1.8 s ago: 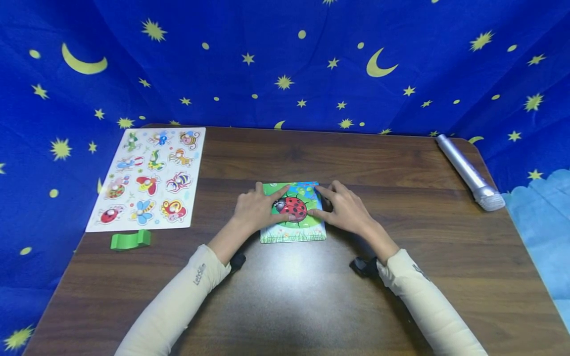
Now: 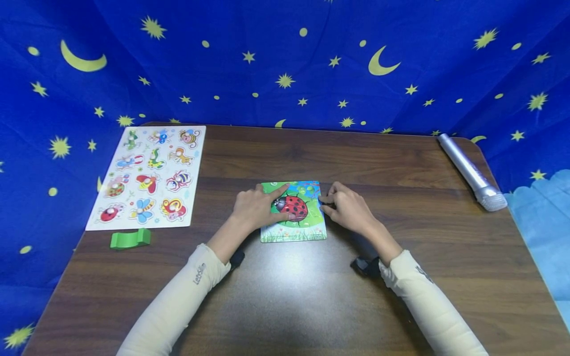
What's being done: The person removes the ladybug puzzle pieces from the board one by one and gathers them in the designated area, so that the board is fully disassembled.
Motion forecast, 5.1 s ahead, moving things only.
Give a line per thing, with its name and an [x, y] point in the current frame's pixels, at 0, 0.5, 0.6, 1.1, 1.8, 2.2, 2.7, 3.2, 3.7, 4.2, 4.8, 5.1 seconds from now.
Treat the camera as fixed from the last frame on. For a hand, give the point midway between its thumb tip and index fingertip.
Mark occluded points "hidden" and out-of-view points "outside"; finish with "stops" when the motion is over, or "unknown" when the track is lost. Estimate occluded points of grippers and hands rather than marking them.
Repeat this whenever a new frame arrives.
blue and green corner puzzle piece: [310, 191] [310, 191] [310, 191] [310, 191] [310, 191] [310, 191] [310, 191] [307, 190] [309, 190] [330, 193] [376, 195] [390, 194]
right hand: [318, 203] [314, 205] [314, 204] [312, 199] [310, 195] [310, 195] [309, 195] [309, 194] [310, 194] [332, 196] [380, 197] [394, 196]

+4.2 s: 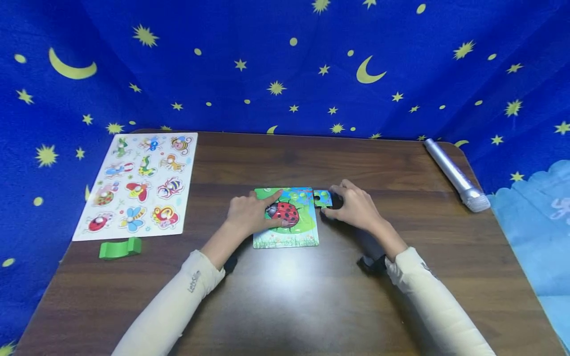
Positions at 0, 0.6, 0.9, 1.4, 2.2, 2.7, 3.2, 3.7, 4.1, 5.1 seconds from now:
blue and green corner puzzle piece: [322, 198] [367, 199] [380, 198] [399, 199] stops
left hand: [283, 207] [282, 207] [282, 207] [282, 207] [282, 207] [273, 205] stops
right hand: [325, 200] [371, 200] [384, 199] [403, 201] [399, 199] [350, 200] [309, 203] [289, 205] stops

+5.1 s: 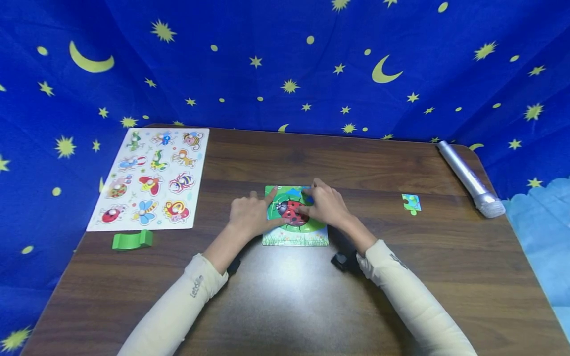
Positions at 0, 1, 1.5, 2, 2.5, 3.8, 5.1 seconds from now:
blue, green and red edge puzzle piece: [294, 196] [294, 196] [294, 194] [298, 194] [326, 195] [379, 197] [378, 197]
right hand: [297, 200] [292, 203] [293, 202] [297, 195] [326, 195] [379, 197] [333, 193]

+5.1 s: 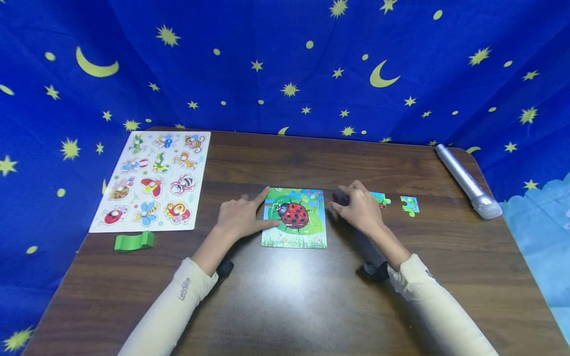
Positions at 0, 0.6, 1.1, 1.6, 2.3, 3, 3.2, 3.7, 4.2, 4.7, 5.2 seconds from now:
green corner puzzle piece with ladybug head: [277, 197] [277, 197] [277, 197] [277, 197] [278, 196] [297, 197] [311, 196] [341, 197] [345, 197] stops
right hand: [332, 195] [282, 200] [279, 201] [279, 202] [278, 202] [299, 198] [313, 198] [343, 198] [349, 197] [337, 205] [317, 216]

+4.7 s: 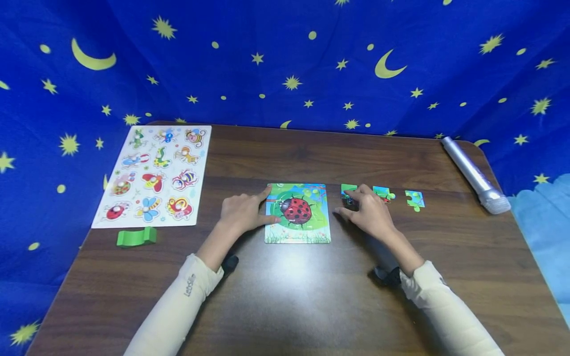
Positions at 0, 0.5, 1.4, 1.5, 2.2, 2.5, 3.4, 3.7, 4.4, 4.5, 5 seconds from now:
red and light green edge puzzle piece: [313, 212] [313, 212] [313, 212] [313, 212] [317, 210] [314, 210] [313, 208] [324, 208] [377, 216] [386, 218] [416, 223]
right hand: [340, 200] [320, 212] [316, 213] [315, 214] [315, 214] [313, 214] [313, 210] [323, 211] [377, 219] [386, 221] [415, 225]

